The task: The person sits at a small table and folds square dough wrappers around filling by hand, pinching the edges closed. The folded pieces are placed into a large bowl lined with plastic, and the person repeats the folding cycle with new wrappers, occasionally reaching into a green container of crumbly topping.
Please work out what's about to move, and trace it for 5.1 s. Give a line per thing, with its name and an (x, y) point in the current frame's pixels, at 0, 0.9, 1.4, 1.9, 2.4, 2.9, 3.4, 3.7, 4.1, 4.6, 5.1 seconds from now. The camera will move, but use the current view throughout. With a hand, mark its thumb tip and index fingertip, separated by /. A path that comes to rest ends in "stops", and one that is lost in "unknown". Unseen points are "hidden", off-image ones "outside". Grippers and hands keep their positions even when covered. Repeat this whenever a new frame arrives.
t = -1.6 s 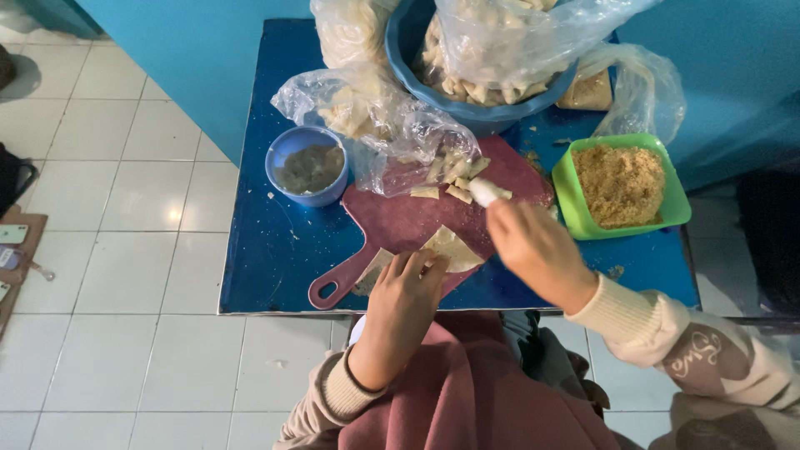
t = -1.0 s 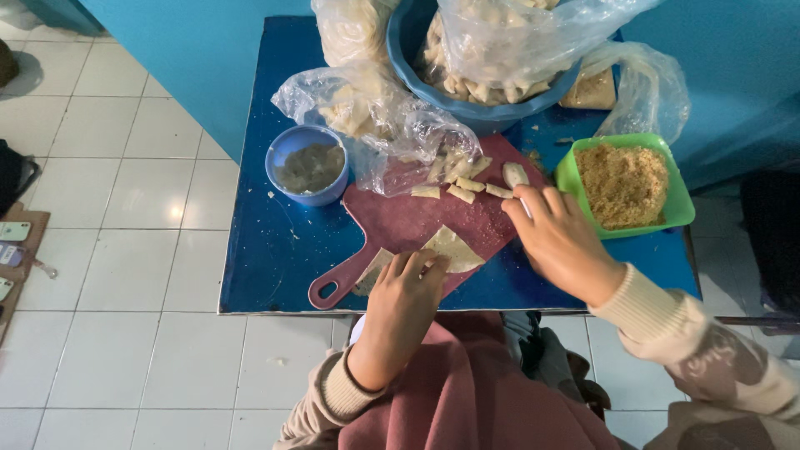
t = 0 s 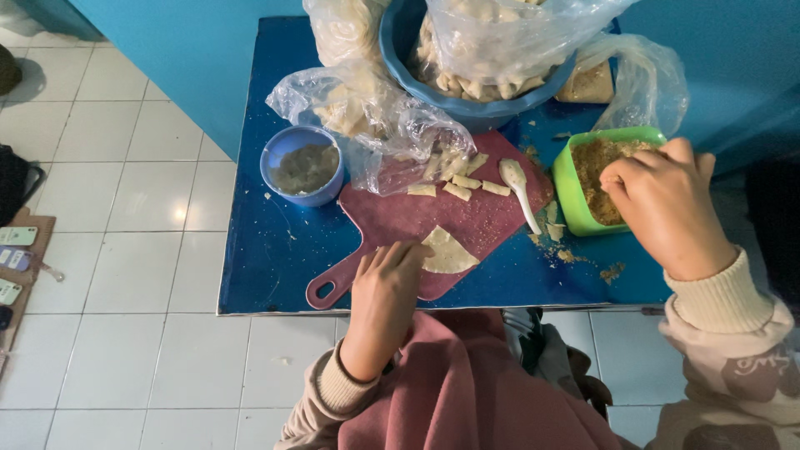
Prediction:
left hand: (415, 267)/(428, 249) (419, 265)/(407, 260) (420, 261)/(414, 259) (434, 265)/(436, 256) (441, 261)/(435, 253) (438, 261)/(433, 257) (426, 277)/(433, 263) (422, 278)/(431, 262) (431, 264)/(431, 255) (432, 258)/(428, 254) (438, 269)/(438, 239)
right hand: (608, 184)/(613, 191) (446, 269)/(437, 251) (474, 257)/(481, 247) (463, 261)/(472, 250) (454, 267)/(453, 250) (450, 271)/(450, 258) (452, 278)/(447, 263) (454, 288)/(443, 264) (450, 275)/(442, 256) (450, 260)/(450, 249) (451, 267)/(446, 248)

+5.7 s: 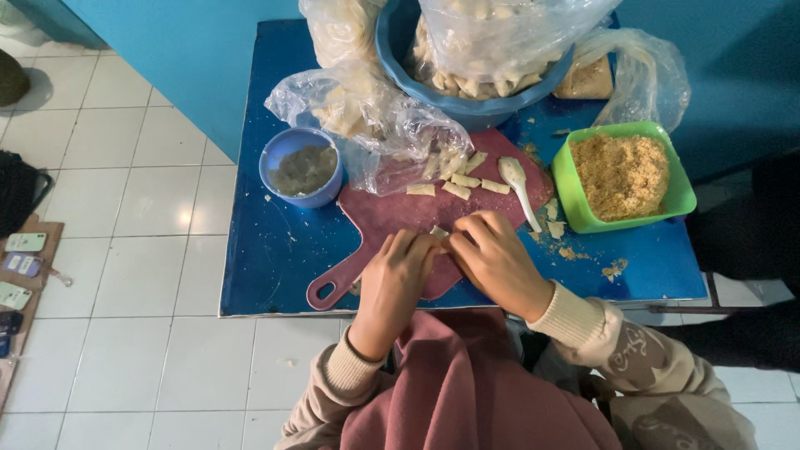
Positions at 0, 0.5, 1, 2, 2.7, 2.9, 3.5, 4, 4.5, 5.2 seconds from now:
white plastic spoon: (519, 188) (519, 188) (519, 188) (519, 188) (514, 182) (513, 182) (519, 179) (462, 228) (467, 215) (528, 157)
pale dough wrapper: (439, 236) (439, 237) (437, 233) (432, 229) (392, 174) stops
pale dough wrapper: (368, 274) (368, 274) (378, 276) (396, 280) (437, 241) (438, 243) (444, 244) stops
left hand: (435, 252)/(436, 246) (433, 246)/(431, 231) (426, 255)/(429, 239) (385, 264)/(374, 261) (428, 235)/(415, 211) (426, 252)/(424, 233) (446, 281)/(448, 253) (453, 292)/(453, 260) stops
right hand: (458, 252)/(454, 238) (458, 260)/(450, 244) (456, 247)/(441, 230) (440, 238)/(435, 227) (518, 186)/(512, 148) (510, 198)/(515, 162) (535, 197)/(532, 175) (475, 250)/(449, 228) (480, 241)/(458, 218) (530, 170)/(530, 168)

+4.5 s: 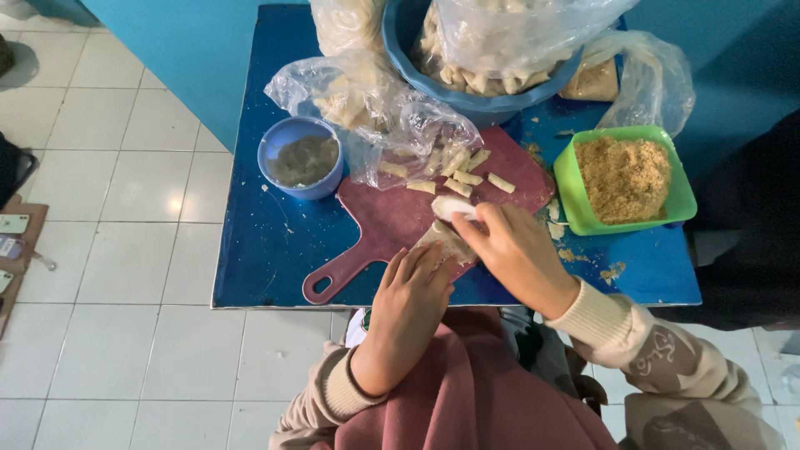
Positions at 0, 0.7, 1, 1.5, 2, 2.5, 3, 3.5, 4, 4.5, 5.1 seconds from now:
white plastic spoon: (466, 212) (529, 156) (521, 174) stops
left hand: (448, 284)/(451, 258) (448, 285)/(452, 255) (447, 288)/(451, 257) (450, 291)/(452, 257) (428, 277)/(434, 250) (413, 257)/(404, 254) (422, 255)/(416, 253) (429, 249)/(426, 242) (439, 258)/(438, 247) (438, 256)/(429, 245) (432, 261)/(432, 255)
right hand: (478, 239)/(456, 215) (530, 170)/(530, 168) (533, 208)/(541, 205) (589, 198)/(590, 190) (606, 185)/(611, 187) (447, 246)/(448, 239) (444, 257)/(437, 239) (468, 254)/(473, 243) (452, 258)/(458, 240) (448, 270)/(455, 245) (451, 262)/(447, 254)

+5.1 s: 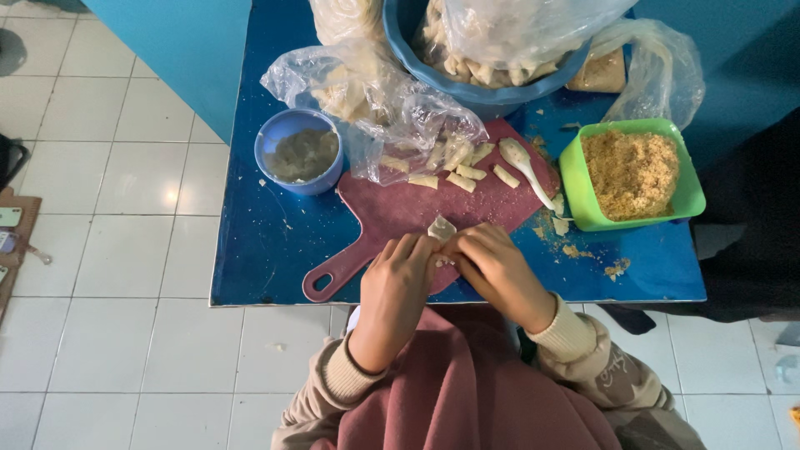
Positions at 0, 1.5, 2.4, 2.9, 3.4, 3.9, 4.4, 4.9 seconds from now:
left hand: (434, 256)/(433, 250) (437, 244)/(433, 242) (440, 245)/(438, 237) (439, 248)/(433, 237) (438, 244)/(434, 239) (429, 233)/(425, 207) (432, 240)/(433, 230) (432, 230)/(435, 222)
right hand: (452, 258)/(448, 249) (455, 251)/(451, 239) (449, 247)/(450, 238) (449, 249)/(444, 238) (447, 244)/(447, 235) (450, 250)/(443, 230) (449, 234)/(449, 225) (458, 236)/(450, 215)

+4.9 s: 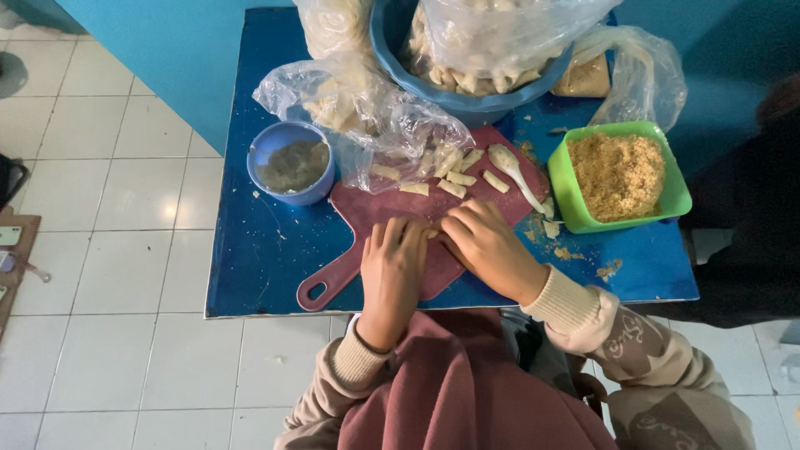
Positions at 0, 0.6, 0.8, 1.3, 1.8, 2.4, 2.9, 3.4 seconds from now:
bunch of small dough rolls: (451, 171) (451, 171) (451, 171) (448, 165) (448, 165) (428, 179) (430, 174) (435, 160)
left hand: (426, 236)/(429, 229) (417, 243)/(419, 216) (397, 237)/(406, 205) (413, 155)/(417, 151) (421, 161)/(423, 149) (405, 217)/(399, 147) (422, 195)/(423, 163) (444, 187)/(428, 155)
right hand: (453, 242)/(444, 222) (443, 229)/(438, 216) (434, 234)/(434, 219) (485, 175)/(494, 167) (473, 184)/(476, 159) (454, 206)/(458, 146) (441, 193)/(433, 149) (440, 187)/(425, 156)

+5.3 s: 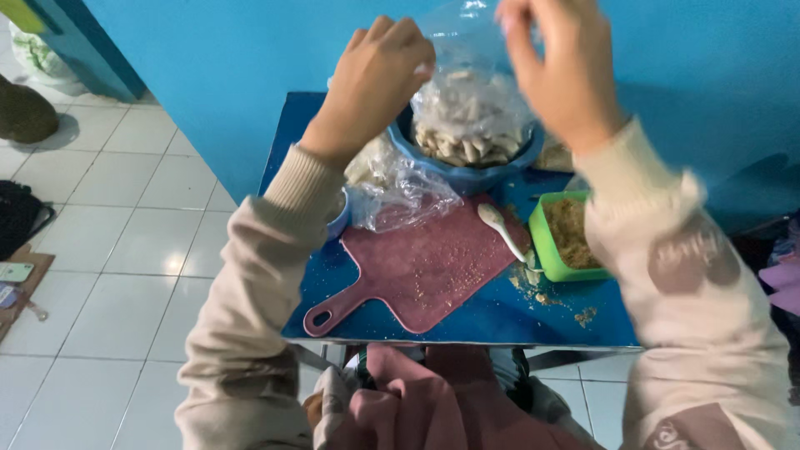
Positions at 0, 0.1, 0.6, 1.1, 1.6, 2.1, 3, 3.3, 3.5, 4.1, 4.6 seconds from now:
large clear plastic bag of rolls: (472, 87) (498, 75) stops
crumpled clear plastic bag of wrappers: (392, 183) (392, 183) (365, 174) (360, 164) (361, 170) (354, 170) (364, 172) stops
stack of pale dough wrappers: hidden hidden hidden hidden hidden hidden (376, 184) (457, 196) (489, 200) (482, 253) (498, 300)
left hand: (437, 59)/(438, 52) (428, 93)/(432, 70) (389, 172)/(385, 161) (374, 142)/(367, 138) (364, 159)/(358, 152) (360, 168)/(358, 162) (357, 165)/(354, 151) (401, 209)/(429, 161) (399, 202)/(428, 161) (406, 218)/(399, 192) (479, 319)/(477, 286)

